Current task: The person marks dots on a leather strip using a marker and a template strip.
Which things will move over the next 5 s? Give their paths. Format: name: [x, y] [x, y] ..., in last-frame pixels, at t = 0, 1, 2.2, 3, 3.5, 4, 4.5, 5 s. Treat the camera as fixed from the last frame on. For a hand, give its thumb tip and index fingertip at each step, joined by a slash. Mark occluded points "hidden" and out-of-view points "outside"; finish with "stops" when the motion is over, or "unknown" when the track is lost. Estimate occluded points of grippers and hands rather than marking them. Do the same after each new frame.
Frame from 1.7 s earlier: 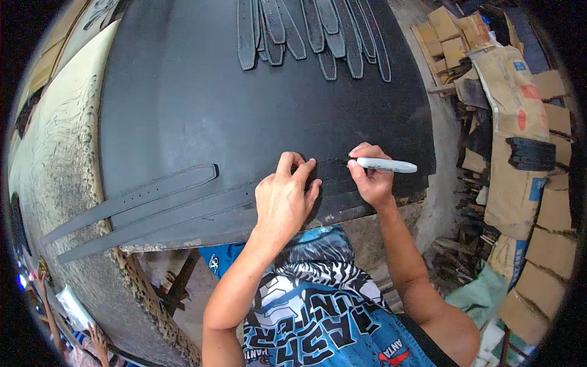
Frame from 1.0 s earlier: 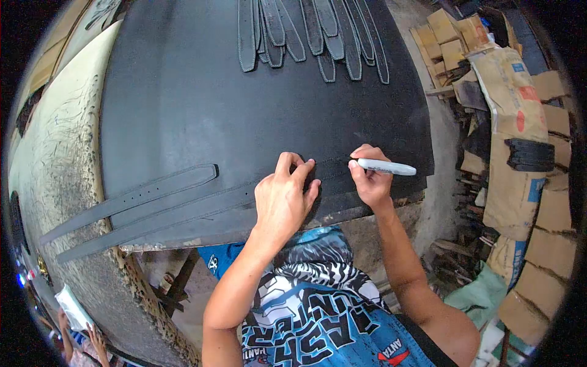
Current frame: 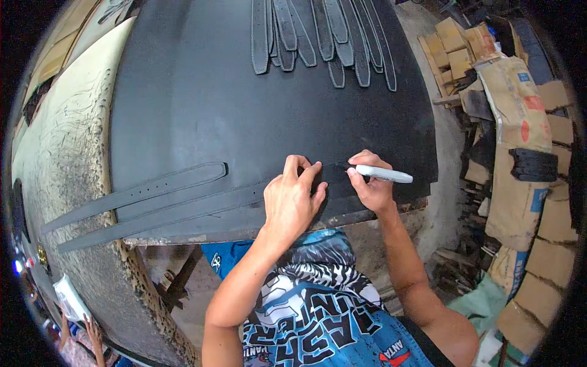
white marker pen: [379, 173] [374, 173] [396, 162] [376, 167] [376, 166] [374, 166] [387, 175] [381, 180]
left hand: [323, 187]/[318, 166] [322, 187]/[317, 166] [316, 191]/[315, 173] [315, 191]/[308, 177] [315, 191]/[309, 177] [314, 191]/[309, 176] [314, 197]/[332, 165] [273, 203]/[266, 182]
right hand: [348, 170]/[351, 164] [346, 168]/[349, 162] [367, 156]/[371, 151] [346, 165]/[351, 160] [343, 166]/[348, 161] [341, 166]/[344, 160] [362, 160]/[367, 148] [358, 162]/[362, 152]

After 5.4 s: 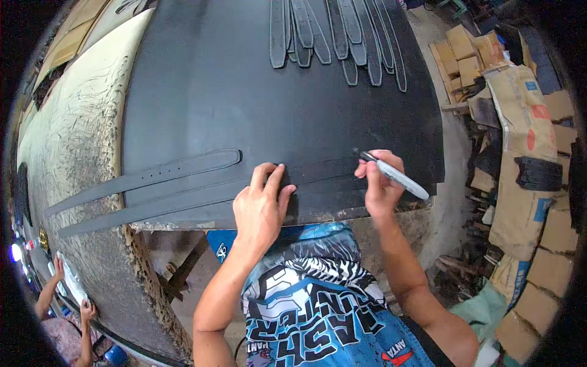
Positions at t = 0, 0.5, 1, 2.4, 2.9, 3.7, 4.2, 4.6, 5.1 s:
white marker pen: [394, 174] [382, 161] [377, 163] [392, 152] [404, 162] [389, 166] [372, 172] stops
black leather belt strip: [229, 189] [225, 190] [226, 190] [231, 190] [243, 189] [250, 185] [251, 180] stops
left hand: [292, 188]/[282, 169] [278, 192]/[267, 170] [289, 188]/[278, 169] [281, 190]/[281, 167] [298, 190]/[291, 169] [266, 193]/[259, 172] [271, 190]/[270, 167] stops
right hand: [366, 165]/[373, 154] [351, 158]/[354, 150] [344, 159]/[350, 156] [370, 145]/[369, 144] [384, 153]/[385, 151] [362, 163]/[365, 160] [339, 175]/[344, 170] stops

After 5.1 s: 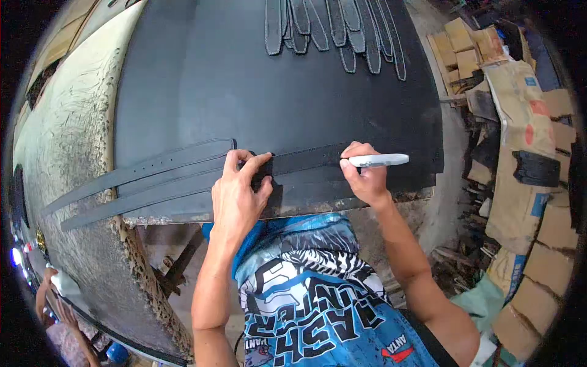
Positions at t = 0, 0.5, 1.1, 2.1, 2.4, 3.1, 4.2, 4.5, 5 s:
white marker pen: [374, 161] [364, 166] [367, 163] [399, 145] [401, 145] [399, 146] [398, 154] [399, 150] [405, 151]
black leather belt strip: [246, 169] [246, 169] [246, 169] [253, 171] [256, 170] [259, 170] [263, 168] [266, 166] [261, 168]
left hand: [266, 180]/[265, 156] [266, 180]/[265, 155] [265, 180]/[265, 157] [326, 161]/[290, 148] [323, 166]/[295, 146] [333, 163]/[301, 148] [286, 176]/[277, 155] [283, 176]/[275, 154] [241, 183]/[228, 165]
right hand: [338, 162]/[344, 159] [330, 165]/[338, 160] [332, 165]/[338, 159] [375, 139]/[374, 137] [377, 138]/[377, 136] [375, 138]/[376, 136] [368, 148]/[372, 141] [371, 146]/[375, 144] [381, 141]/[383, 137]

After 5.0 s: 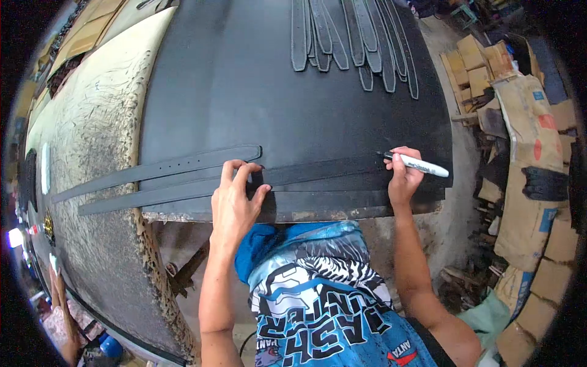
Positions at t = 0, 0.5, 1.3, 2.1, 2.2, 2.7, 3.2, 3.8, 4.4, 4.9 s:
white marker pen: [415, 163] [392, 175] [419, 163] [395, 162] [400, 162] [389, 166] [395, 164] [395, 166] [383, 164] [377, 156]
black leather belt strip: [286, 173] [292, 170] [305, 169] [319, 168] [323, 169] [356, 164] [361, 163] [369, 161] stops
left hand: [266, 186]/[256, 169] [290, 181]/[282, 164] [261, 185]/[254, 165] [262, 187]/[251, 165] [249, 189]/[239, 168] [300, 186]/[287, 151] [258, 188]/[246, 171] [282, 182]/[273, 164] stops
right hand: [394, 154]/[396, 151] [363, 166]/[368, 159] [396, 154]/[397, 150] [369, 158]/[371, 152] [374, 158]/[377, 151] [359, 162]/[362, 154] [368, 160]/[371, 152] [366, 161]/[370, 154] [354, 161]/[358, 157] [345, 154]/[350, 151]

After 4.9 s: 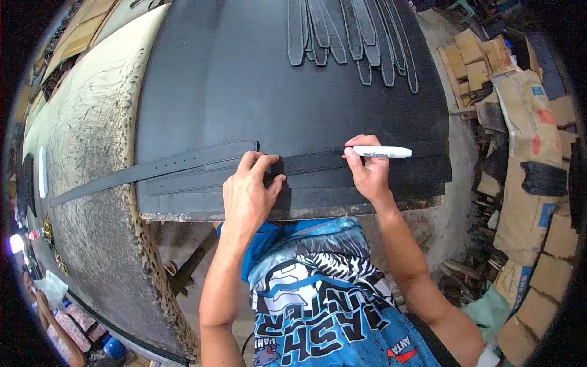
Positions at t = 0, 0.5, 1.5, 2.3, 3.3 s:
white marker pen: [377, 151] [369, 151] [383, 146] [399, 147] [384, 148]
black leather belt strip: [368, 156] [368, 156] [369, 152] [385, 157] [374, 159]
left hand: [281, 177]/[274, 159] [281, 177]/[273, 160] [321, 149]/[297, 143] [232, 191]/[217, 173] [182, 207]/[169, 193]
right hand: [345, 150]/[349, 147] [340, 151]/[343, 148] [355, 141]/[357, 136] [374, 141]/[374, 136] [356, 146]/[356, 140]

